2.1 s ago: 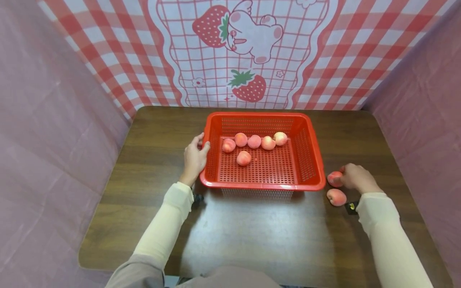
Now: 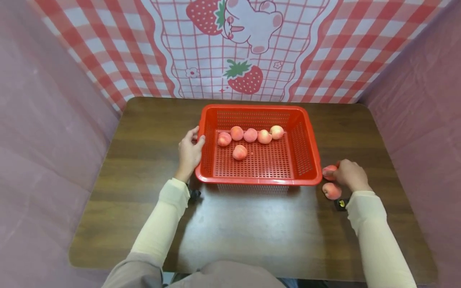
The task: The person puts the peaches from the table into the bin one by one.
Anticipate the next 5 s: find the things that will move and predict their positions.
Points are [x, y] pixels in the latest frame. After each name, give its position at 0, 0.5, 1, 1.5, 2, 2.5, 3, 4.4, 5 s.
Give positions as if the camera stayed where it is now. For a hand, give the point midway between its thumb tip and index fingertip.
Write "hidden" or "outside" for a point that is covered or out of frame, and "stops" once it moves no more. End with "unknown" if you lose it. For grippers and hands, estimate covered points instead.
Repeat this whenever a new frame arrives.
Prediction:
pink peach: [331, 173] [330, 172] [334, 162] [341, 151] [340, 143] [332, 139] [329, 136] [313, 132] [307, 135]
right hand: [332, 174] [334, 171] [339, 159] [346, 148] [342, 139] [334, 135] [330, 133] [314, 130] [308, 131]

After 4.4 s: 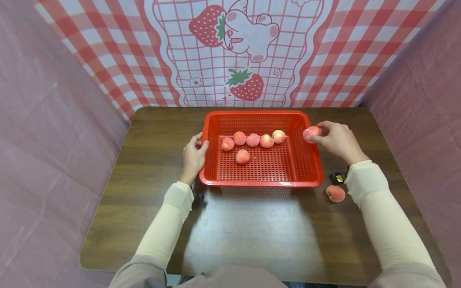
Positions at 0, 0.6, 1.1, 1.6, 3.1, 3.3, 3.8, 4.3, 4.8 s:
pink peach: [312, 134] [306, 137] [301, 140] [298, 140] [273, 147] [273, 148] [269, 151] [265, 155] [264, 156]
right hand: [314, 133] [308, 134] [303, 138] [300, 138] [275, 146] [274, 147] [271, 150] [268, 155] [266, 156]

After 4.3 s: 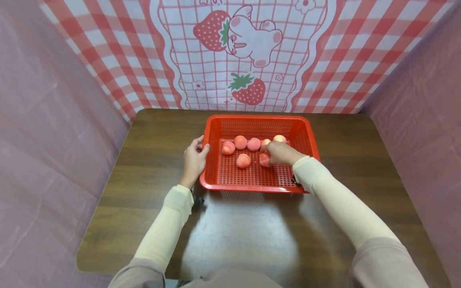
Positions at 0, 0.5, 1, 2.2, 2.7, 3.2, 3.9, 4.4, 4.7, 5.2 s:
right hand: [268, 159] [267, 160] [266, 161] [266, 161] [268, 155] [277, 142] [293, 138] [307, 143] [317, 147] [326, 161]

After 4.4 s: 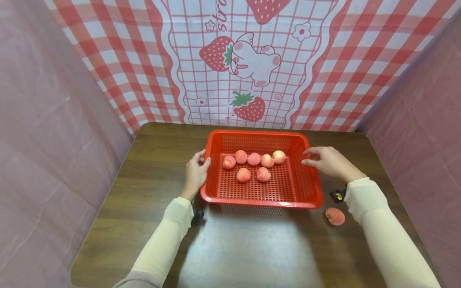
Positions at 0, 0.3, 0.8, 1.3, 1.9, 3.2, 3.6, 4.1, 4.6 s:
pink peach: [335, 216] [335, 216] [335, 216] [335, 216] [335, 216] [336, 216] [336, 216] [336, 211] [340, 204]
right hand: [306, 159] [315, 163] [324, 176] [329, 191] [330, 201] [336, 214] [334, 215] [335, 208] [339, 202]

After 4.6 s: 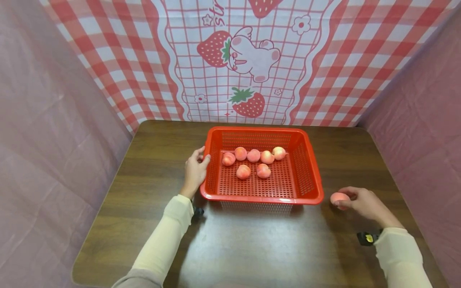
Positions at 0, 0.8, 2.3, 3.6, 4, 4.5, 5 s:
pink peach: [340, 200] [338, 197] [338, 184] [327, 160] [321, 159] [316, 157] [315, 157]
right hand: [339, 198] [336, 194] [337, 181] [326, 158] [321, 157] [316, 156] [315, 156]

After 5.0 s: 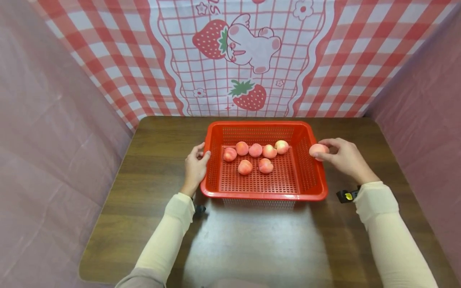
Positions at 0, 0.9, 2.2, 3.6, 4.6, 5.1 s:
pink peach: [319, 151] [310, 145] [297, 151] [292, 156] stops
right hand: [319, 150] [311, 144] [297, 149] [292, 153] stops

